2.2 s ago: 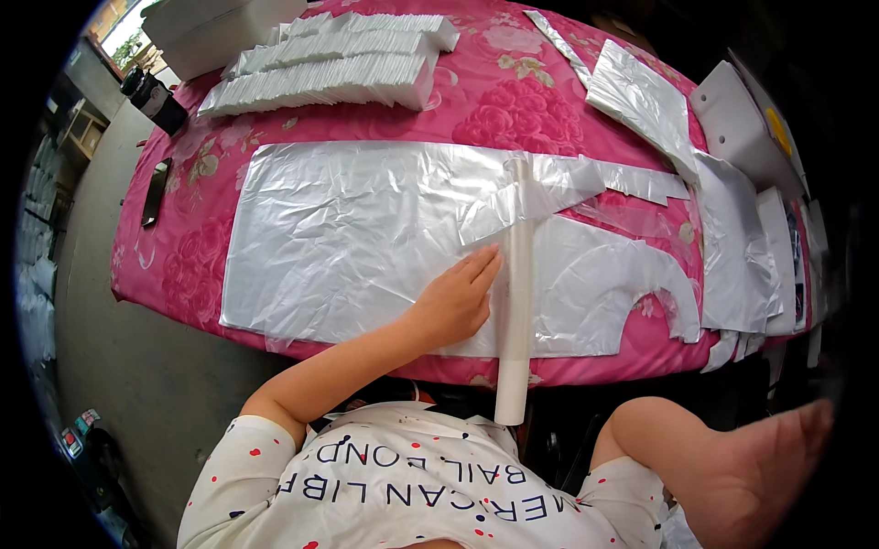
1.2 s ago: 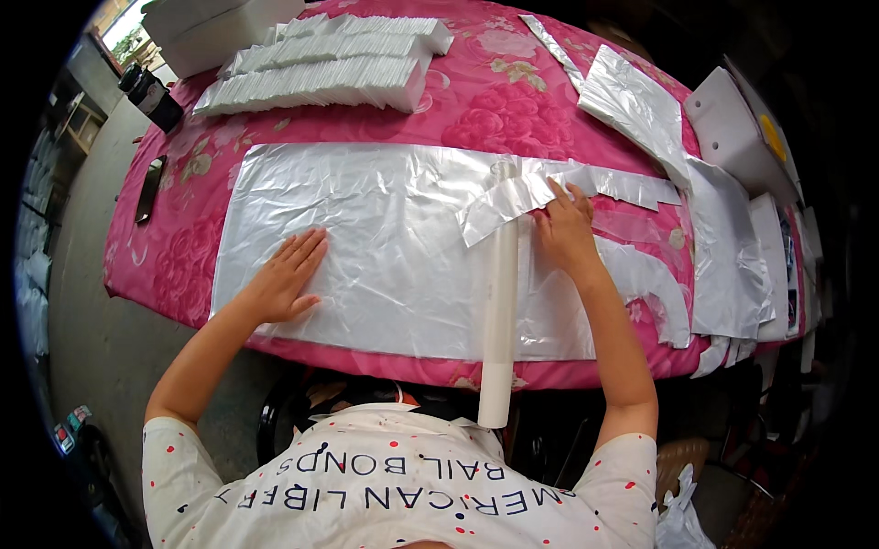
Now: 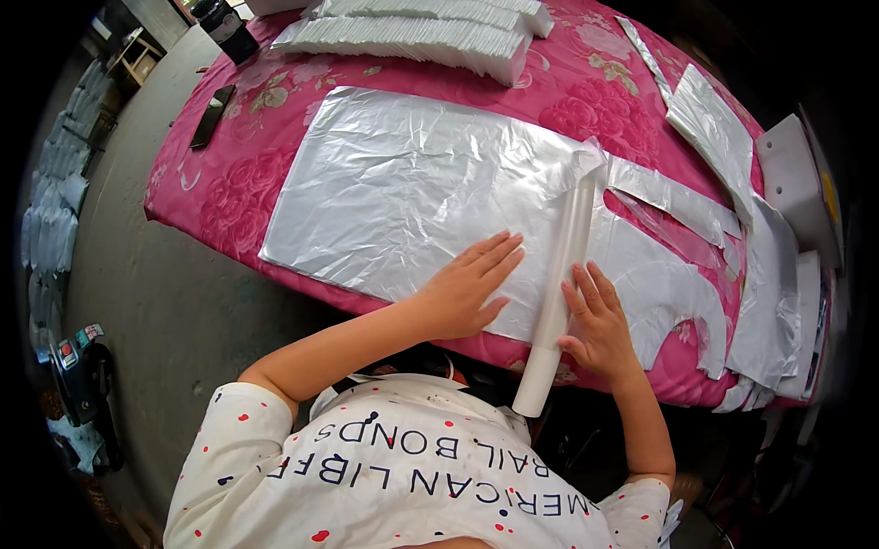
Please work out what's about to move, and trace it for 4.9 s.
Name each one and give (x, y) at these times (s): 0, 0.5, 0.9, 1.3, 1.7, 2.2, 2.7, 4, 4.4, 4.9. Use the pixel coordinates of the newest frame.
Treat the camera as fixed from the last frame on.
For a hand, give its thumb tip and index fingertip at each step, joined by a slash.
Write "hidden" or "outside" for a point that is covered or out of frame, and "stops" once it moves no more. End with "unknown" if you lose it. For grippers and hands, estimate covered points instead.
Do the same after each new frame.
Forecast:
white plastic tube: (566, 274) (379, 225) (329, 208) (304, 206) (394, 179) (432, 213) (410, 287) (488, 259) (496, 252) (527, 243)
thin translucent plastic apron: (433, 206) (382, 205) (339, 180) (308, 169) (402, 151) (450, 183) (430, 262) (506, 229) (527, 219) (508, 218)
left hand: (497, 296)/(517, 248) (274, 291)/(284, 267) (298, 307)/(281, 276) (298, 319)/(313, 283) (377, 314)/(385, 285) (403, 282)/(404, 276) (357, 351)/(388, 350) (454, 280)/(470, 248) (467, 359)/(495, 293) (477, 367)/(497, 302)
right hand: (551, 338)/(563, 280) (355, 292)/(332, 264) (299, 224)/(294, 193) (277, 180)/(304, 150) (348, 158)/(369, 135) (411, 191)/(428, 178) (512, 174)/(509, 186) (563, 160)/(563, 168) (565, 155)/(566, 155) (555, 270)/(559, 233)

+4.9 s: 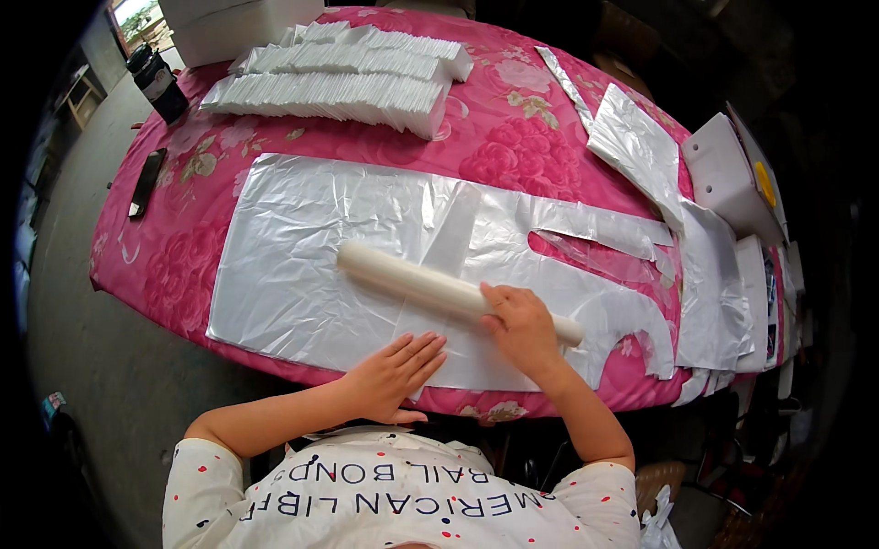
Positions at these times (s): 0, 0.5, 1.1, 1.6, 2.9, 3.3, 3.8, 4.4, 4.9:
white plastic tube: (460, 295) (451, 340) (454, 203) stops
thin translucent plastic apron: (439, 274) (437, 294) (428, 304) (423, 358) (439, 283) (431, 326) (428, 281) (436, 281) (401, 389)
left hand: (430, 416)/(439, 353) (413, 407)/(443, 370) (400, 409)/(426, 380) (402, 395)/(426, 346) (415, 309)/(428, 274) (411, 348)/(428, 316) (415, 301)/(390, 251) (455, 325)/(431, 255) (391, 408)/(416, 364)
right hand: (491, 317)/(490, 281) (495, 348)/(486, 315) (473, 268)/(451, 239) (447, 343)/(430, 322) (462, 289)/(447, 264) (451, 328)/(437, 317) (440, 283)/(451, 300) (444, 297)/(456, 294) (447, 355)/(452, 328)

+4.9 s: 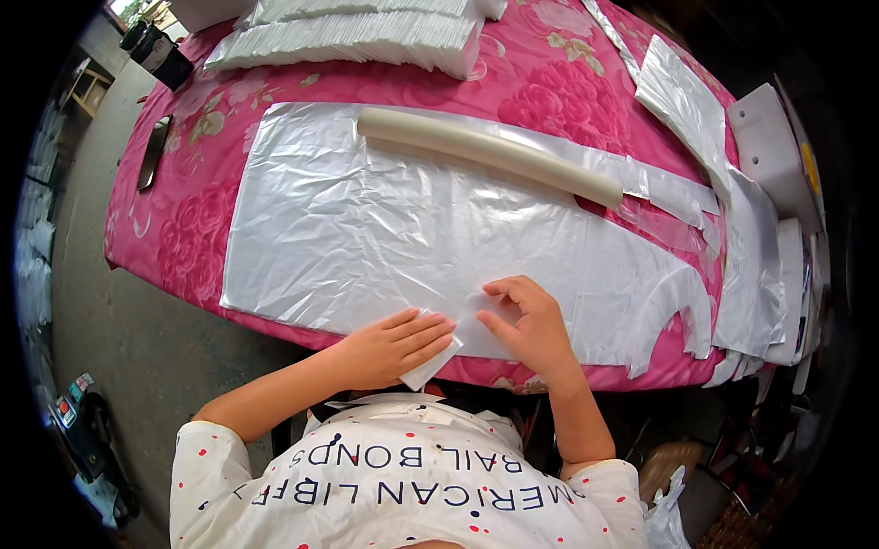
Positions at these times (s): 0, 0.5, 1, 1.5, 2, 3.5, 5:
white plastic tube: (494, 152) (494, 152) (494, 152) (534, 253) (563, 281) (571, 294) (560, 283)
thin translucent plastic apron: (430, 357) (494, 165) (544, 91) stops
thin translucent plastic apron: (426, 233) (426, 233) (426, 233) (426, 233) (482, 238) (446, 235) (419, 218)
left hand: (418, 375)/(446, 328) (400, 317)/(388, 257) (404, 332)/(403, 280) (515, 317)/(528, 253) (545, 348)/(558, 290) (423, 266)/(424, 265) (521, 290)/(532, 241)
right hand: (481, 320)/(487, 289) (513, 178)/(516, 167) (541, 137)/(547, 114) (539, 336)/(551, 290) (701, 325)/(724, 312) (532, 396)/(549, 374) (640, 159)/(635, 150)

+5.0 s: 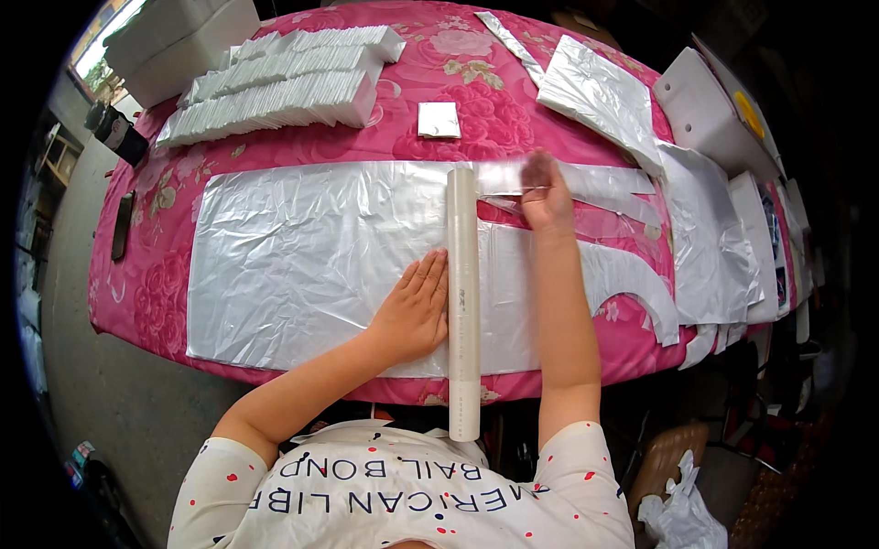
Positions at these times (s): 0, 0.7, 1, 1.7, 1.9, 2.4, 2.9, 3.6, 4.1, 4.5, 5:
white plastic tube: (464, 299) (464, 299) (464, 299) (398, 298) (310, 293) (227, 286) (220, 285) (329, 302) (326, 353) (329, 369) (396, 355)
thin translucent plastic apron: (350, 261) (348, 255) (314, 264) (297, 276) (273, 269) (228, 256) (215, 249) (335, 281) (334, 324) (412, 267) (404, 267)
left hand: (445, 311)/(447, 264) (452, 307)/(454, 263) (447, 294)/(446, 248) (323, 180)/(353, 177) (205, 246)/(235, 230) (233, 389)/(211, 362) (210, 398)/(264, 364) (301, 374)/(317, 365) (293, 422)/(322, 409) (284, 443)/(309, 427) (296, 387)/(313, 352)
right hand: (554, 161)/(547, 153) (265, 253)/(263, 237) (321, 290)/(315, 248) (362, 347)/(348, 297) (271, 379)/(246, 345) (206, 302)/(196, 267) (194, 257)/(205, 236) (324, 236)/(343, 221) (382, 235)/(387, 243) (479, 169)/(482, 175) (457, 170)/(458, 177)

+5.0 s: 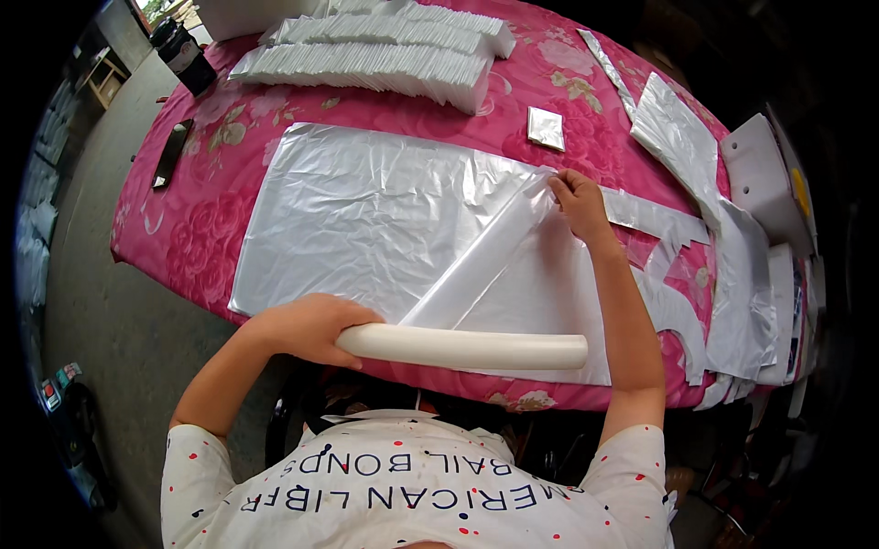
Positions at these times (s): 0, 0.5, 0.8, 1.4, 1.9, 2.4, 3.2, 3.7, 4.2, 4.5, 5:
white plastic tube: (464, 349) (461, 272) (451, 280) (499, 312) (498, 172) (490, 186) stops
thin translucent plastic apron: (478, 261) (478, 246) (464, 252) (465, 269) (459, 275) (449, 341) (467, 270) (464, 272) (458, 313) (466, 304) (460, 271)
left hand: (354, 367)/(379, 333) (439, 394)/(462, 330) (450, 408)/(467, 349) (432, 398)/(469, 355) (432, 400)/(468, 370) (419, 384)/(449, 358) (461, 333)/(463, 271) (448, 304)/(463, 257) (430, 333)/(459, 311) (437, 324)/(451, 286) (450, 293)/(424, 236)
right hand: (551, 179)/(548, 185) (523, 174)/(524, 175) (488, 284)/(480, 250) (546, 327)/(538, 293) (517, 193)/(506, 159) (474, 340)/(456, 315) (477, 271)/(479, 285) (482, 289)/(471, 251) (483, 319)/(465, 305) (484, 307)/(476, 298) (474, 280)/(485, 298)

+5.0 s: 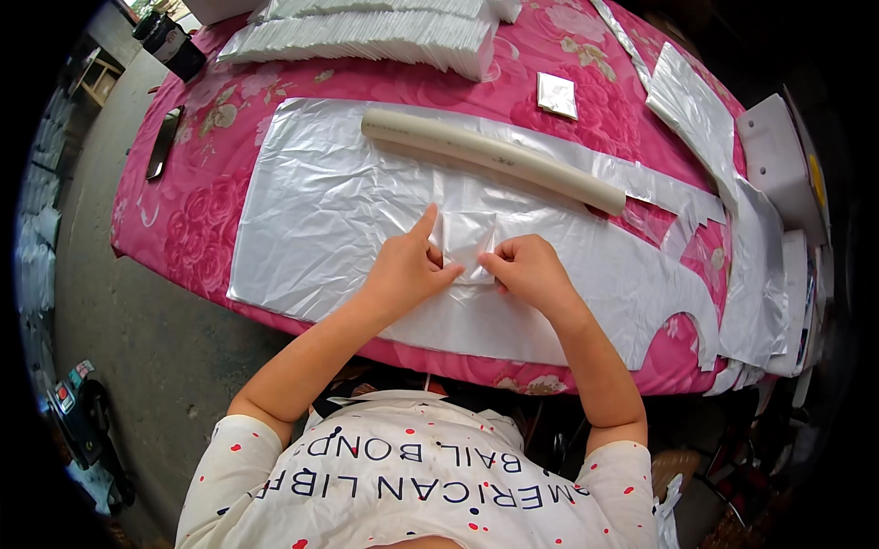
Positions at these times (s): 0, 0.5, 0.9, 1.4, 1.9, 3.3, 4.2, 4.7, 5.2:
white plastic tube: (499, 158) (499, 158) (499, 158) (499, 158) (499, 158) (521, 267) (529, 278) (529, 278) (539, 282)
thin translucent plastic apron: (468, 248) (479, 251) (472, 250) (458, 249) (420, 352) (553, 95) stops
thin translucent plastic apron: (408, 222) (408, 222) (408, 222) (408, 222) (408, 222) (408, 222) (499, 245) (421, 226) (428, 230)
left hand: (459, 271)/(430, 211) (468, 285)/(483, 226) (492, 302)/(476, 220) (494, 313)/(474, 225) (405, 369)/(430, 323) (533, 348)/(549, 291) (559, 347)/(571, 296) (294, 228)/(297, 211) (513, 273)/(537, 231)
right hand: (483, 257)/(496, 276) (486, 257)/(490, 272) (485, 261)/(489, 271) (512, 291)/(524, 277) (442, 358)/(436, 323) (589, 312)/(610, 271) (600, 332)/(611, 323) (529, 383)/(564, 370) (512, 398)/(526, 390)

